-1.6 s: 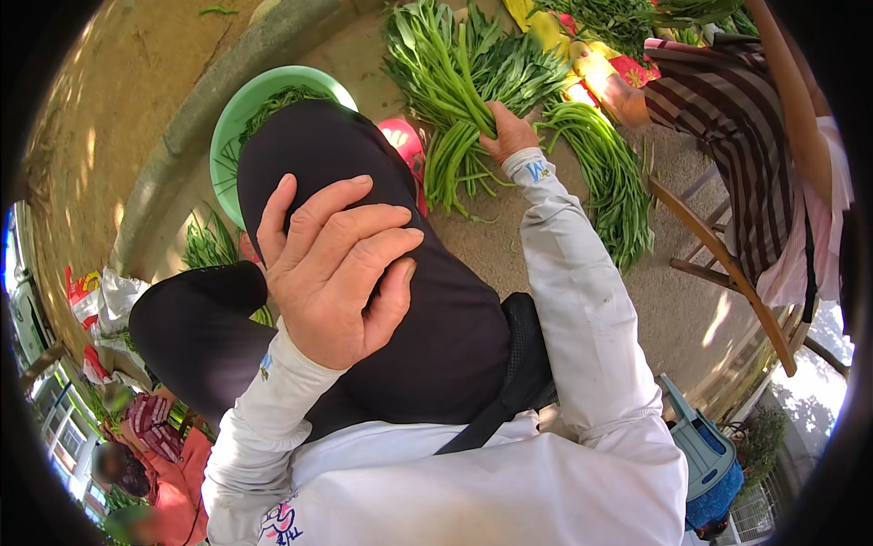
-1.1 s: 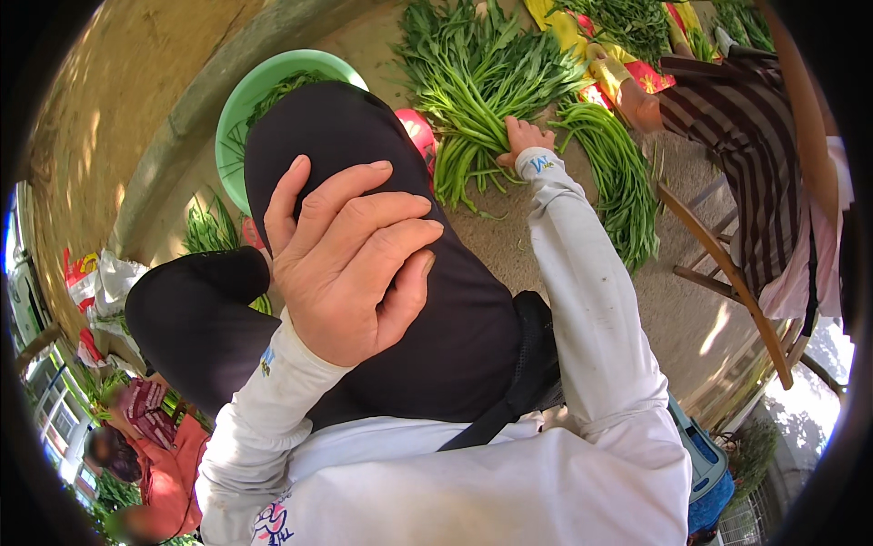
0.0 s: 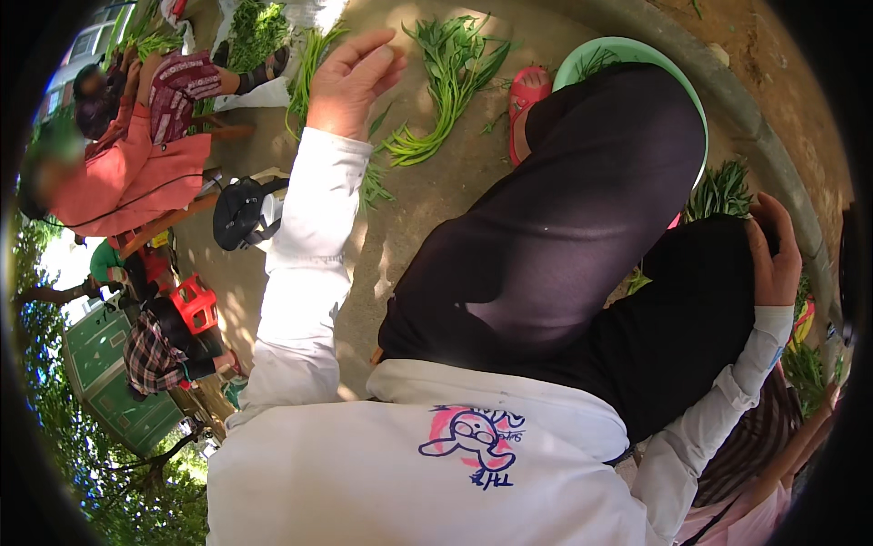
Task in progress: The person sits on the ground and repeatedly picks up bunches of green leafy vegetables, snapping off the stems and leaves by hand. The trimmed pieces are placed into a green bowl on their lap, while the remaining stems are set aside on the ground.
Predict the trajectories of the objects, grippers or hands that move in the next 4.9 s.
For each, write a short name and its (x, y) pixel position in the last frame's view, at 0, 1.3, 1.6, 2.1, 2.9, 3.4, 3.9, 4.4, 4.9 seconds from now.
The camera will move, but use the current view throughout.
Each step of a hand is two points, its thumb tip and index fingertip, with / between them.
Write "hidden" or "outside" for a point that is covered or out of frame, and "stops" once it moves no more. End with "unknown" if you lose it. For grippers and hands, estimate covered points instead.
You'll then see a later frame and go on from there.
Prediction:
bunch of leafy water spinach: (447, 89) (450, 84) (446, 88) (421, 46) (677, 106) (590, 22) (598, 49) (625, 47) (627, 54)
handful of long water spinach stalks: hidden hidden hidden hidden hidden hidden (794, 152) (736, 132) (735, 134)
left hand: (399, 59)/(402, 45) (457, 149)/(432, 139) (457, 151)/(439, 144) (420, 48)/(425, 49) (695, 170)/(689, 150) (594, 39)/(594, 34) (635, 60)/(615, 48) (667, 107)/(660, 95) (660, 101)/(657, 91)
right hand: (755, 226)/(762, 195) (773, 257)/(778, 228) (774, 255)/(778, 226) (751, 238)/(760, 208) (674, 198)/(695, 171) (763, 204)/(752, 187) (772, 213)/(760, 194) (742, 207)/(722, 190) (738, 206)/(721, 192)

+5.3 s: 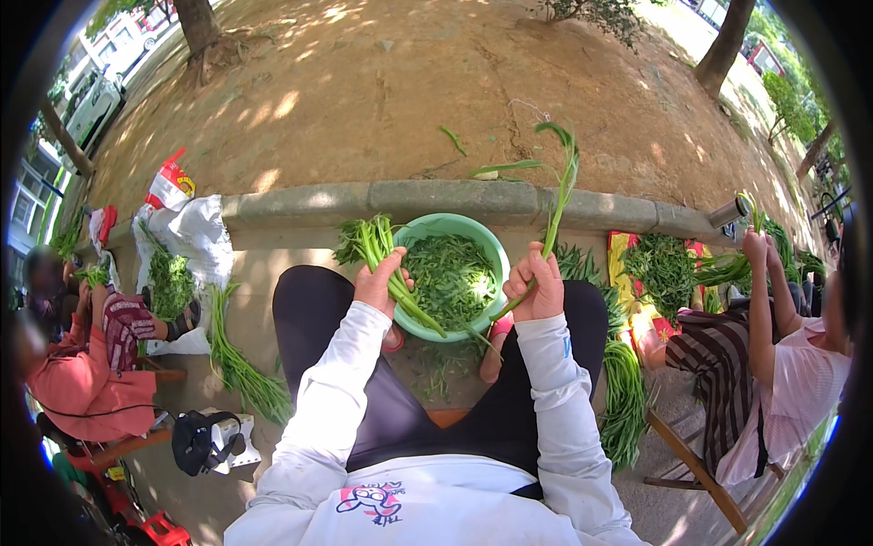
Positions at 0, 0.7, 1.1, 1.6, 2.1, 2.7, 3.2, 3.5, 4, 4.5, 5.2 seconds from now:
bunch of leafy water spinach: (381, 259) (431, 258) (397, 259) (413, 257) (386, 260) (365, 246) (377, 236) (385, 238) (388, 242) (397, 273) (400, 282)
handful of long water spinach stalks: (557, 218) (466, 265) (554, 222) (458, 253) (486, 244) (474, 244) (460, 260) (462, 260) (461, 262) (531, 243) (477, 260)
left hand: (399, 255)/(400, 251) (447, 281)/(449, 275) (408, 256)/(417, 251) (427, 265)/(428, 261) (395, 258)/(397, 255) (395, 253)/(384, 247) (407, 263)/(405, 255) (411, 268)/(407, 260) (411, 267)/(406, 261) (404, 257)/(410, 252) (411, 260)/(415, 262)
right hand: (531, 256)/(528, 250) (468, 271)/(452, 276) (527, 251)/(521, 244) (443, 291)/(450, 281) (472, 269)/(473, 260) (465, 284)/(468, 277) (457, 295)/(459, 287) (458, 294)/(460, 287) (457, 293)/(460, 287) (507, 257)/(503, 260) (470, 275)/(463, 268)

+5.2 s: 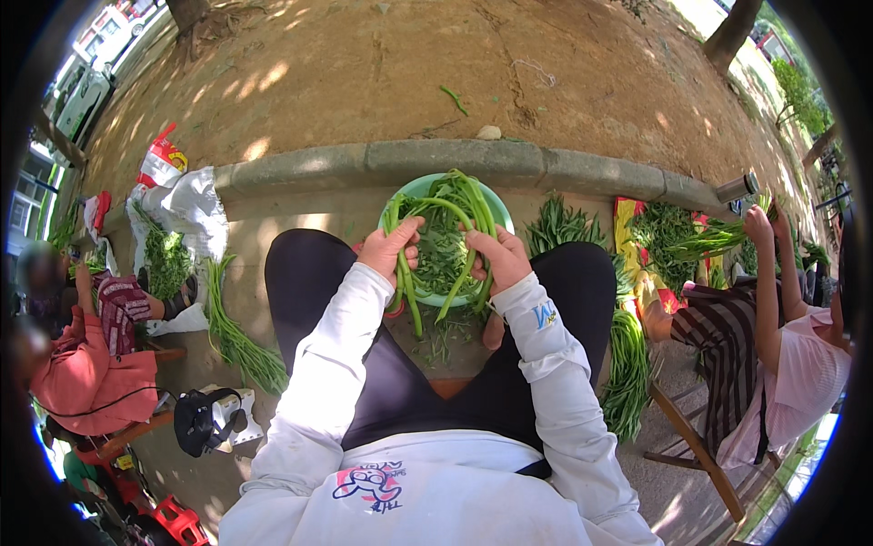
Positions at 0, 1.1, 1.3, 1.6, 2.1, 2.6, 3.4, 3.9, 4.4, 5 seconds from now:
bunch of leafy water spinach: (398, 243) (405, 234) (412, 231) (411, 241) (369, 236) (428, 255) (418, 239) (414, 255) (414, 257) (392, 249)
handful of long water spinach stalks: (482, 218) (482, 219) (456, 228) (463, 242) (544, 214) (534, 214) (523, 199) (514, 198) (519, 199) (539, 202)
left hand: (410, 219)/(414, 221) (417, 223)/(426, 217) (427, 230)/(436, 221) (429, 247)/(435, 231) (379, 216)/(377, 205) (455, 262)/(450, 243) (441, 253)/(436, 237) (430, 248)/(423, 236) (418, 238)/(411, 227) (401, 223)/(396, 219)
right hand: (474, 234)/(466, 227) (467, 242)/(468, 228) (442, 261)/(443, 236) (451, 256)/(446, 239) (551, 203)/(541, 192) (540, 202)/(535, 188) (505, 213)/(507, 194) (494, 219)/(495, 198) (500, 217)/(500, 198) (529, 205)/(530, 190)

